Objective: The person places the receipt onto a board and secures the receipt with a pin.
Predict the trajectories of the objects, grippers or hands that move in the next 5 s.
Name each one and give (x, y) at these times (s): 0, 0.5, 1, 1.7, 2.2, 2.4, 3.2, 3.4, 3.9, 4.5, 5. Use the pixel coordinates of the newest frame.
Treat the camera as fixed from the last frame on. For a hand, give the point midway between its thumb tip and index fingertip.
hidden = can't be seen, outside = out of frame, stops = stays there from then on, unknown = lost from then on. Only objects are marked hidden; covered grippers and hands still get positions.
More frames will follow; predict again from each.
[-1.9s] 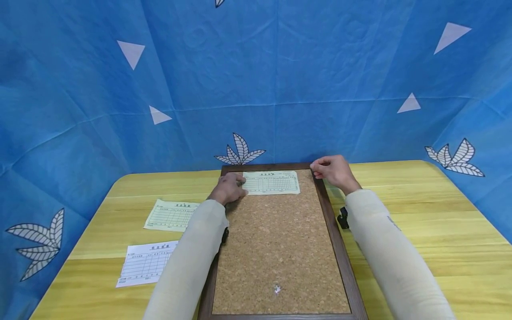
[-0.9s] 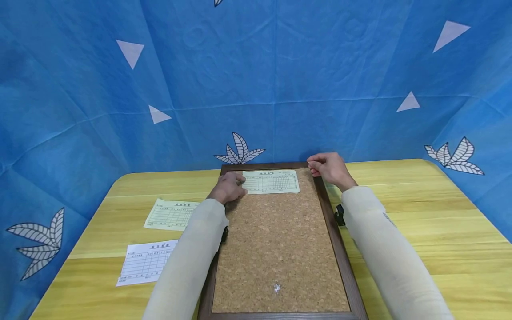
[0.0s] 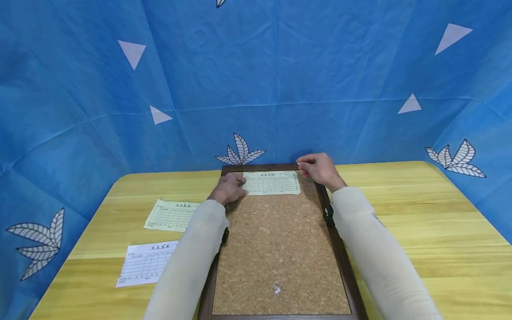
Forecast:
small metal pin: (298, 163) (293, 163) (289, 162) (283, 164) (278, 165) (275, 164) (268, 168) (268, 170) stops
right hand: (299, 163) (295, 163) (291, 163) (285, 164) (279, 164) (277, 164) (270, 167) (270, 169) (272, 171) stops

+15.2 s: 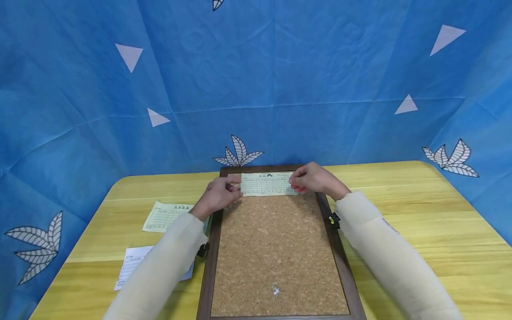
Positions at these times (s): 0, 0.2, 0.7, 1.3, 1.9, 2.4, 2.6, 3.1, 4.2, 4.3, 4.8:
left hand: (244, 187) (242, 189) (237, 192) (225, 194) (213, 198) (206, 200) (203, 201) (198, 203) (181, 208) (179, 209) (170, 209)
right hand: (291, 182) (295, 183) (302, 191) (309, 195) (319, 203) (327, 208) (327, 210) (328, 213) stops

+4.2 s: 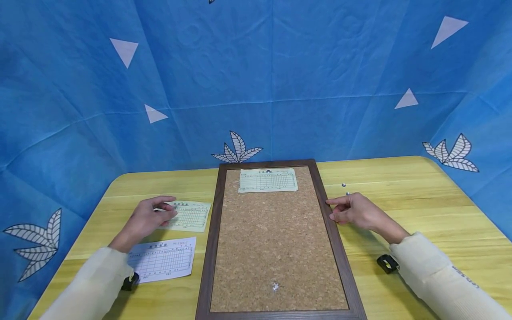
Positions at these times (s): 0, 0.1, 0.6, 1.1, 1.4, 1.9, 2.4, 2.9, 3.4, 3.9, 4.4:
left hand: (180, 205) (178, 206) (169, 206) (161, 206) (157, 208) (153, 210) (152, 213) (153, 213) (152, 212) (149, 211) (148, 209)

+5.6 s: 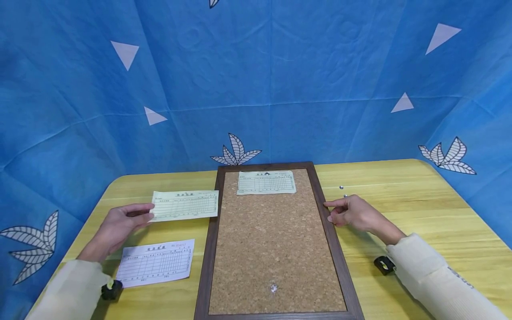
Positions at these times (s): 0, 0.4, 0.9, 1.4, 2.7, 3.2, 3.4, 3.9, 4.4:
pale green receipt: (185, 205) (189, 206) (192, 205) (198, 205) (212, 204) (219, 204) (220, 204) (225, 203) (228, 203)
left hand: (158, 208) (161, 209) (165, 208) (169, 207) (184, 206) (189, 206) (191, 206) (196, 206) (199, 205)
right hand: (328, 211) (327, 212) (327, 212) (327, 211) (327, 211) (327, 211) (327, 211) (322, 205) (308, 201)

